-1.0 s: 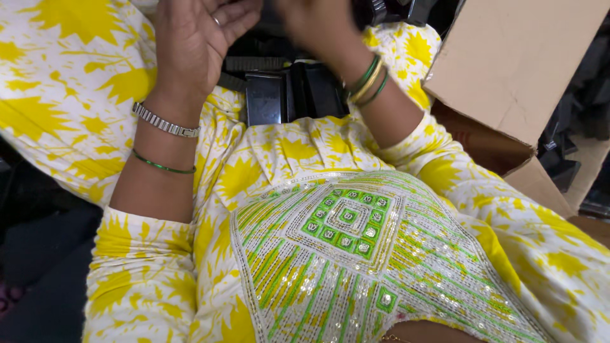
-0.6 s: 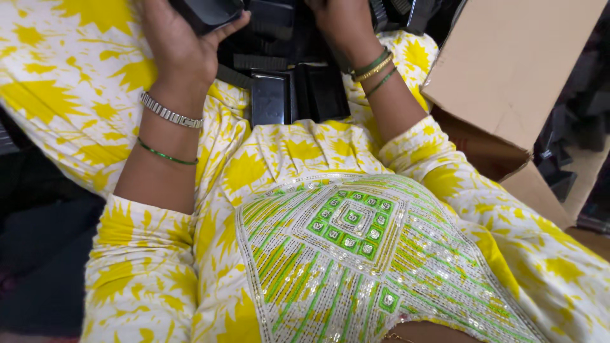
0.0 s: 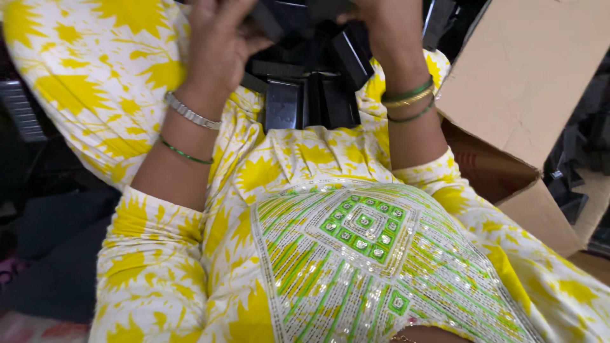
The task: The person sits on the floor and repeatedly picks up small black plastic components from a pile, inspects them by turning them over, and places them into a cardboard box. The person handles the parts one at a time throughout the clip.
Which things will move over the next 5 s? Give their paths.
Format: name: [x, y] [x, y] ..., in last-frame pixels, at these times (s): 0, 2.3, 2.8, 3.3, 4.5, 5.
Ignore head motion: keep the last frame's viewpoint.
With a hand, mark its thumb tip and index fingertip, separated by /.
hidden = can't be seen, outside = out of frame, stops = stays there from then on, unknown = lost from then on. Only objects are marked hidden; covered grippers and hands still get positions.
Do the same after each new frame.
black plastic case: [268, 19] outside outside outside hidden hidden

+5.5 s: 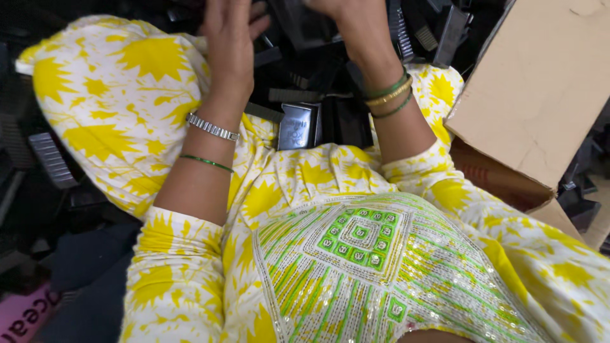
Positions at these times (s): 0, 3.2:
black plastic case: [305, 22] [303, 36]
left hand: [250, 7]/outside [277, 11]/outside

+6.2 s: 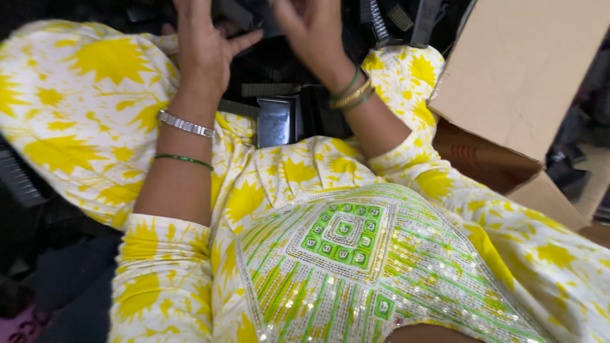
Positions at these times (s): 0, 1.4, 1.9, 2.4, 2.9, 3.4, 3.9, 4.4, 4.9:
black plastic case: hidden hidden hidden [266, 8] outside [222, 0] [282, 36] [295, 43] [288, 36]

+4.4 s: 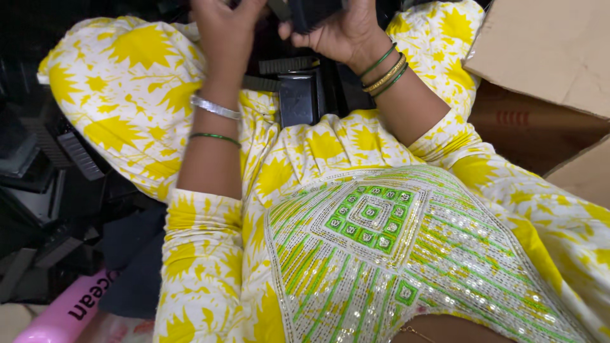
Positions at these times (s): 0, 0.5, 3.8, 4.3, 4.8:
black plastic case: hidden hidden [257, 29] [273, 16] [288, 4]
right hand: outside outside [268, 6]/[279, 27] unknown

